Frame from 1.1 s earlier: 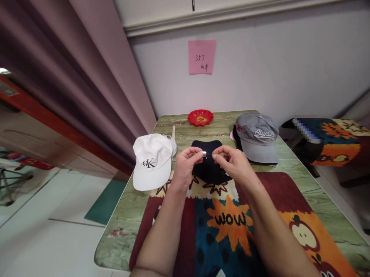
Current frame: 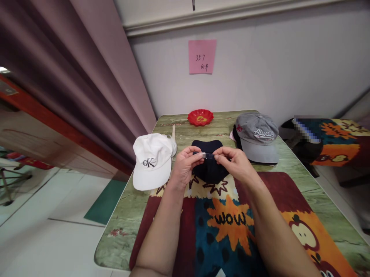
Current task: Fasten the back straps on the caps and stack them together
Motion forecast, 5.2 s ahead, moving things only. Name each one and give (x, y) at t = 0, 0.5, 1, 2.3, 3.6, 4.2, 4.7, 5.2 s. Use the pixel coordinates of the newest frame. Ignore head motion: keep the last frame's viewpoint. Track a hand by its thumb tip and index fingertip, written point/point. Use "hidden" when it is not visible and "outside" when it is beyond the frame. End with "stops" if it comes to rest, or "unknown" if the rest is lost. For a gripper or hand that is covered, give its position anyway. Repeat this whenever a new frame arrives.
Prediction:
right hand: (215, 156)/(213, 159) (214, 156)/(212, 159) (224, 146)/(217, 151) (208, 161)/(206, 153) (210, 156)/(208, 157) (212, 153)/(209, 154) (210, 153)/(208, 154) (206, 159)/(204, 151)

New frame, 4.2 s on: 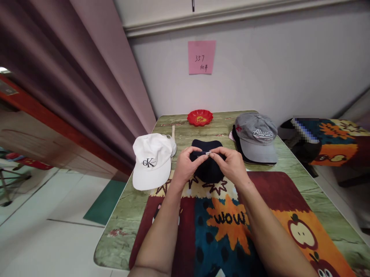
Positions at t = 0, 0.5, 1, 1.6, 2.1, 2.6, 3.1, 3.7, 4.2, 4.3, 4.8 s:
navy blue baseball cap: (208, 163) (208, 163) (208, 164) (208, 165) (208, 165) (208, 163) (208, 163) (207, 163) (208, 169) (209, 167) (218, 158)
left hand: (207, 156)/(203, 152) (206, 155)/(206, 152) (201, 155)/(201, 156) (206, 156)/(205, 155) (205, 157)/(204, 157) (203, 156)/(201, 158) (197, 159)/(195, 160) (192, 166)/(194, 157) (176, 144)/(190, 143) (172, 145)/(191, 142) (198, 153)/(203, 152)
right hand: (211, 153)/(209, 154) (210, 153)/(208, 153) (205, 158)/(204, 151) (205, 159)/(203, 152) (206, 157)/(205, 159) (213, 155)/(214, 160) (228, 164)/(223, 153) (229, 162)/(222, 159) (230, 149)/(223, 147) (230, 150)/(225, 147) (238, 145)/(233, 143)

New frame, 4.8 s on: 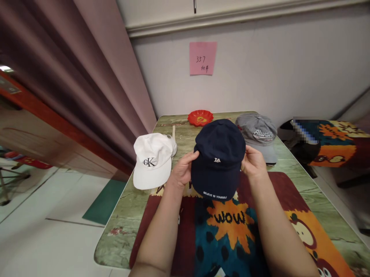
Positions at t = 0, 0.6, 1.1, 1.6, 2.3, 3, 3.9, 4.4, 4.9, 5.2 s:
navy blue baseball cap: (219, 158) (194, 139) (239, 97) (262, 126) (258, 130) stops
white CK baseball cap: (152, 160) (152, 160) (152, 160) (152, 160) (152, 160) (152, 160) (151, 159) (181, 148) (222, 161) (221, 162)
left hand: (198, 152)/(203, 151) (175, 143)/(177, 136) (200, 148)/(204, 153) (207, 152)/(205, 156) (208, 151)/(207, 154) (144, 149)/(136, 148) (143, 151)/(145, 154) (173, 145)/(174, 150) (187, 142)/(191, 144) (183, 144)/(206, 149)
right hand: (238, 144)/(233, 143) (217, 161)/(214, 155) (265, 133)/(265, 132) (274, 148)/(276, 150) (273, 147)/(280, 146) (258, 145)/(267, 138) unknown

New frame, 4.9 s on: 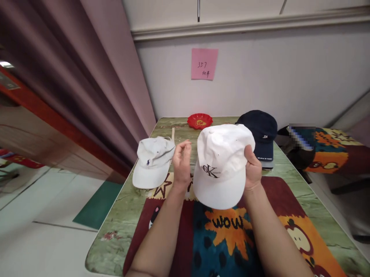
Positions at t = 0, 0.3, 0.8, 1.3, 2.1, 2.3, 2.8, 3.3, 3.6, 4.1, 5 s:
white CK baseball cap: (223, 165) (221, 166) (215, 173) (215, 157) (207, 166) (206, 167) (209, 169) stops
left hand: (188, 145)/(192, 147) (183, 146)/(206, 152) (182, 149)/(206, 146) (186, 146)/(190, 143) (191, 161)/(195, 159) (190, 161)/(196, 157) (208, 167)/(207, 156) (203, 161)/(206, 157) (206, 160)/(208, 155) stops
right hand: (247, 144)/(223, 140) (249, 144)/(224, 140) (239, 145)/(221, 142) (237, 149)/(237, 138) (216, 168)/(214, 161) (211, 181)/(212, 174) (220, 161)/(217, 158) (223, 156)/(223, 159) (217, 157)/(217, 162) (217, 156)/(219, 163) (213, 159)/(214, 163)

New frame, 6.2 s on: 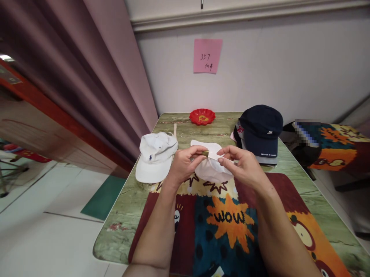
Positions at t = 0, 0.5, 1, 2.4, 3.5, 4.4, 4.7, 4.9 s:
left hand: (206, 157)/(208, 152) (209, 160)/(211, 156) (204, 158)/(205, 154) (205, 156)/(205, 150) (206, 162)/(204, 162) (182, 157)/(191, 149) (191, 160)/(199, 156) (194, 159)/(198, 156)
right hand: (218, 159)/(217, 157) (217, 158)/(217, 161) (220, 158)/(219, 160) (235, 142)/(220, 147) (209, 162)/(210, 165) (233, 174)/(230, 157) (233, 172)/(223, 158) (227, 165)/(222, 165)

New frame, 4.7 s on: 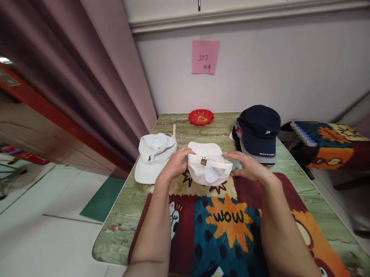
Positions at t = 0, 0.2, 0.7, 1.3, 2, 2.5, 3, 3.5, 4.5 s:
white CK baseball cap: (208, 164) (208, 166) (211, 169) (212, 165) (220, 157) (204, 153) (188, 143) (272, 122) (260, 130)
left hand: (190, 161)/(197, 156) (193, 159)/(197, 156) (185, 145)/(199, 142) (184, 142)/(201, 137) (191, 142)/(211, 140) (178, 142)/(197, 136) (162, 141)/(176, 132) (183, 144)/(193, 140) (186, 144)/(194, 144)
right hand: (232, 172)/(222, 158) (225, 165)/(220, 165) (229, 146)/(224, 142) (242, 142)/(226, 139) (235, 141)/(219, 140) (232, 139)/(213, 144) (215, 151)/(213, 147) (273, 141)/(276, 143) (275, 147)/(287, 146)

